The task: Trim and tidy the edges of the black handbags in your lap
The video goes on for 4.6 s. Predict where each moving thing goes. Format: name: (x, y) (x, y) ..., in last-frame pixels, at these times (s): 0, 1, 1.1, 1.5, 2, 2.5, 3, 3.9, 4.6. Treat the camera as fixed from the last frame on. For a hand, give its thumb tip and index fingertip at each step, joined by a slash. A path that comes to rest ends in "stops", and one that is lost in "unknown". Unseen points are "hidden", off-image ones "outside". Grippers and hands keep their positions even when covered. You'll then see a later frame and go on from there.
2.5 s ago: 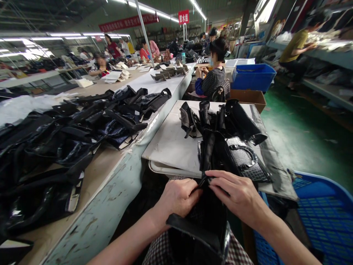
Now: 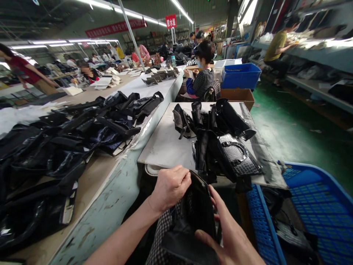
black glossy handbag: (194, 219) (199, 231) (200, 230) (197, 230) (195, 232) (205, 230) (199, 228) (191, 222) (190, 226)
left hand: (189, 173)/(187, 183) (189, 190)/(187, 195) (188, 188)/(187, 193) (189, 186)/(189, 189) (189, 189)/(186, 195) (194, 193)/(189, 197) (191, 191)/(187, 196) (181, 186)/(185, 188) (182, 189)/(175, 173)
right hand: (200, 228)/(211, 185) (197, 222)/(189, 188) (197, 214)/(189, 190) (199, 207)/(192, 191) (196, 200)/(186, 190) (210, 212)/(201, 199) (192, 193)/(184, 188) (191, 189)/(181, 183) (188, 194)/(179, 191)

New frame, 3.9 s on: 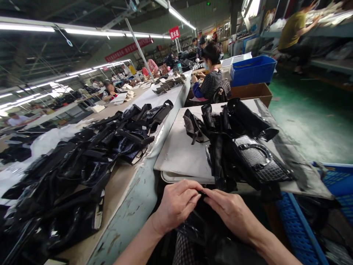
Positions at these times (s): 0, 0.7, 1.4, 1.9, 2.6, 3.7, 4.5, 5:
black glossy handbag: (212, 236) (212, 240) (209, 234) (216, 230) (218, 230) (218, 234) (219, 234) (216, 235)
left hand: (198, 196)/(202, 198) (199, 199)/(191, 183) (184, 195)/(182, 194) (195, 199)/(194, 198) (197, 195)/(198, 196) (190, 194)/(193, 194) (192, 194)/(195, 198) (185, 196)/(186, 195)
right hand: (208, 199)/(198, 192) (206, 204)/(196, 201) (198, 190)/(187, 188) (205, 193)/(196, 191) (206, 193)/(197, 190) (202, 195)/(197, 192) stops

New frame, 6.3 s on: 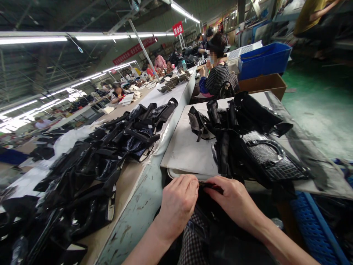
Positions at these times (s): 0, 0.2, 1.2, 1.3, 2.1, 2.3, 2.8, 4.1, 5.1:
black glossy handbag: (223, 232) (224, 233) (223, 233) (222, 232) (222, 230) (221, 229) (217, 228) (221, 235) (225, 235)
left hand: (197, 187)/(201, 189) (197, 185)/(200, 189) (198, 193)/(200, 193) (198, 195)/(199, 192) (197, 188)/(197, 193) (197, 188)/(194, 196) (192, 195)/(190, 181) (189, 197)/(194, 195) (191, 195)/(192, 201)
right hand: (208, 189)/(203, 186) (207, 189)/(203, 186) (206, 186)/(205, 191) (206, 185)/(203, 191) (207, 184)/(207, 189) (206, 185)/(207, 189) (200, 186)/(201, 177) (205, 192)/(200, 197) (224, 204)/(210, 191)

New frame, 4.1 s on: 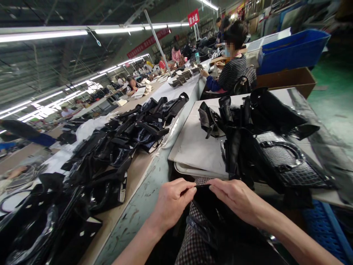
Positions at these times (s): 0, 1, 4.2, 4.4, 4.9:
black glossy handbag: (226, 230) (230, 229) outside stops
black glossy handbag: (240, 155) (240, 155) (246, 162) (219, 181) (211, 225)
left hand: (195, 190)/(200, 189) (198, 188)/(198, 195) (225, 134)/(228, 140) (224, 144)/(231, 151) (168, 184)/(172, 193)
right hand: (212, 188)/(206, 191) (230, 202)/(217, 187) outside/(350, 215) (297, 191)/(282, 180) (252, 199)/(251, 182)

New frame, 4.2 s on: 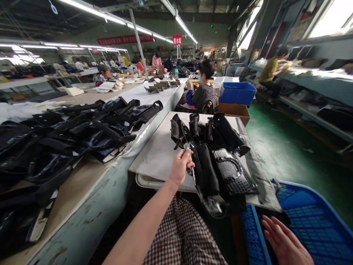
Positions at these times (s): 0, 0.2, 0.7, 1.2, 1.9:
black glossy handbag: (206, 177) (180, 199) (166, 253) (176, 228) (179, 249)
left hand: (192, 150)/(194, 155) (189, 161)/(194, 168) (121, 209)/(125, 220) (167, 247)/(174, 209) (164, 228)/(172, 228)
right hand: (272, 225)/(265, 215) (238, 201)/(229, 192) (207, 214)/(208, 196) (203, 200)/(203, 212) (205, 230)/(207, 243)

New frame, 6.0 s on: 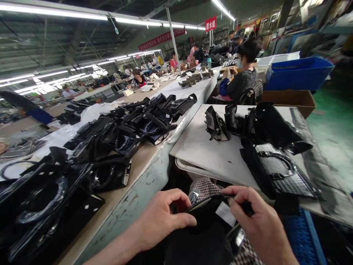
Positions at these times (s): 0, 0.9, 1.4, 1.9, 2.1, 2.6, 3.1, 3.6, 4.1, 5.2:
black glossy handbag: (205, 232) (212, 233) (209, 233) (210, 235) (207, 238) (202, 240) (235, 238) (228, 226) (224, 222) (232, 234)
left hand: (196, 221)/(191, 213) (194, 220)/(194, 220) (199, 225)/(196, 221) (195, 219)/(195, 221) (200, 214)/(197, 220) (194, 218)/(180, 227) (207, 245)/outside (215, 198)/(217, 171) (205, 194)/(214, 174) (221, 195)/(232, 197)
right hand: (231, 199)/(235, 208) (227, 204)/(224, 201) (224, 201)/(228, 206) (222, 199)/(226, 206) (218, 200)/(223, 207) (219, 204)/(224, 210) (215, 190)/(221, 191) (218, 197)/(218, 183) (224, 212)/(221, 172) (245, 227)/(227, 197)

